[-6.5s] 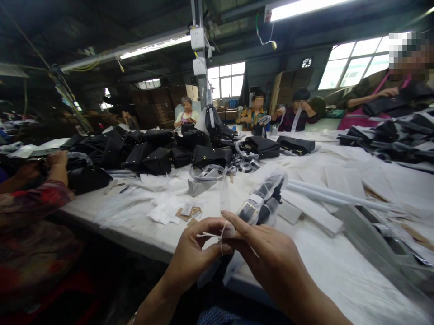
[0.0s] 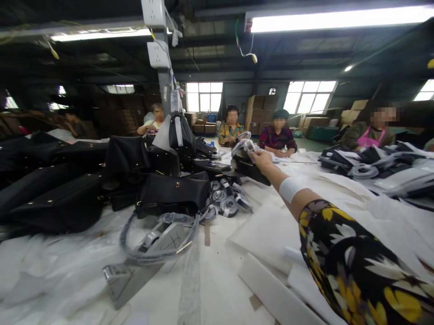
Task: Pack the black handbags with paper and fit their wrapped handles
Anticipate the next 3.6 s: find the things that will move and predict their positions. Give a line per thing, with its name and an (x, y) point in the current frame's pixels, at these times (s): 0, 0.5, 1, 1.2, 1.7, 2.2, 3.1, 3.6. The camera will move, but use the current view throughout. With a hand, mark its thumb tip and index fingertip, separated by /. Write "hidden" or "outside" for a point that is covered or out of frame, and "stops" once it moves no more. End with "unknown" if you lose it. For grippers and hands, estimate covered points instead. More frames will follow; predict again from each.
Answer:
black handbag with wrapped handle: (250, 166) (254, 259) outside outside outside stops
black handbag with wrapped handle: (173, 194) (173, 194) (173, 194) (173, 194) (173, 194) (178, 187) (184, 172) (188, 178)
right hand: (246, 151)/(246, 154) (315, 116)/(289, 141) unknown

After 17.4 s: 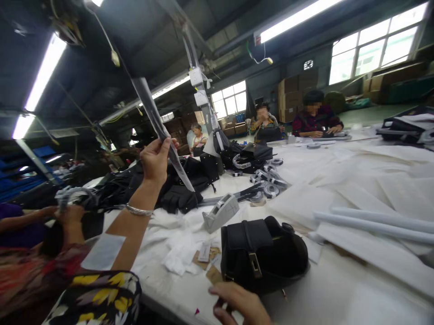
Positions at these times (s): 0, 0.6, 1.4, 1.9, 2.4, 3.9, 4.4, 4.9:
black handle strap in plastic wrap: (168, 149) (18, 232) (117, 309) outside outside outside outside (238, 278)
left hand: (170, 138)/(172, 137) outside (75, 274)/(76, 267) (77, 271)/(78, 274) (104, 263)/(113, 267) outside outside (268, 274)/(260, 292)

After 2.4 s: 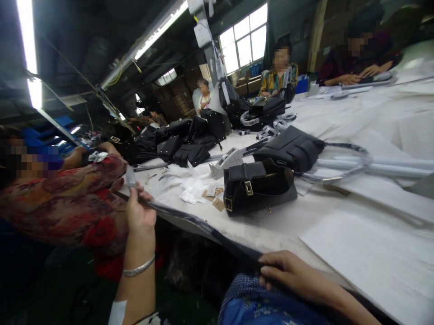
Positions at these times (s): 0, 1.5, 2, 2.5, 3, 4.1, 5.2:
black handbag with flap and gold clasp: (259, 187) (259, 187) (259, 187) (259, 187) (259, 187) (258, 214) (259, 211)
black handle strap in plastic wrap: (182, 218) (268, 260) (250, 224) (231, 185) (234, 186) (231, 219) (246, 237)
left hand: (137, 181)/(144, 184) (273, 258)/(266, 275) (243, 227)/(261, 224) (254, 184)/(247, 197) (284, 148)/(272, 161) (282, 187)/(263, 193) (286, 198)/(281, 190)
right hand: (262, 270)/(261, 285) (331, 240)/(310, 238) (316, 231)/(306, 228) (311, 168)/(312, 181) (298, 142)/(291, 152) (278, 205)/(277, 197) (281, 201)/(284, 198)

